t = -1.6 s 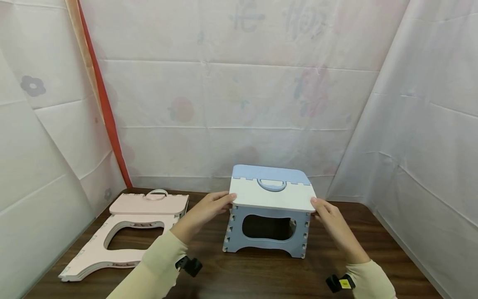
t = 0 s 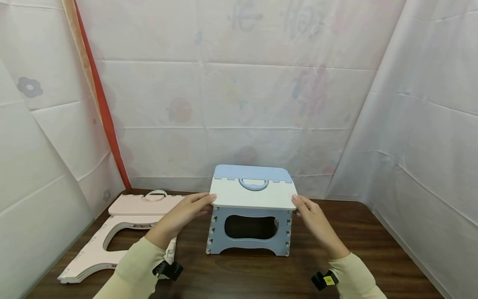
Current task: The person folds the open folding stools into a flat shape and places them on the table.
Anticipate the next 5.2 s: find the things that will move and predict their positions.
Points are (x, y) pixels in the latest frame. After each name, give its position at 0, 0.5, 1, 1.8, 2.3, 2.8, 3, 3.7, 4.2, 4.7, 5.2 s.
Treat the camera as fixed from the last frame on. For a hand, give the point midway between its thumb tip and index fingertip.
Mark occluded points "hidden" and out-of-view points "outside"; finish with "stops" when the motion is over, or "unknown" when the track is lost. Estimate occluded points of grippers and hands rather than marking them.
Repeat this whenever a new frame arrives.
left hand: (208, 197) (207, 197) (206, 200) (207, 215) (207, 226) (208, 232) (208, 233) (209, 233) (209, 233) (210, 234) (212, 238)
right hand: (284, 197) (284, 198) (283, 203) (280, 218) (277, 227) (275, 229) stops

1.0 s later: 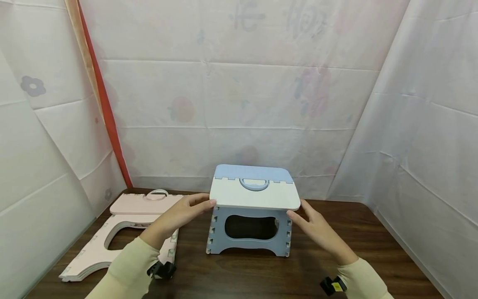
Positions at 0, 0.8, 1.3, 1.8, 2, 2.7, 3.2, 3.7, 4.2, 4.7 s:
left hand: (207, 200) (207, 215) (207, 226) (208, 232) (209, 232) (209, 233) (210, 233) (210, 234) (212, 237) (209, 240)
right hand: (284, 204) (281, 219) (278, 227) (276, 230) stops

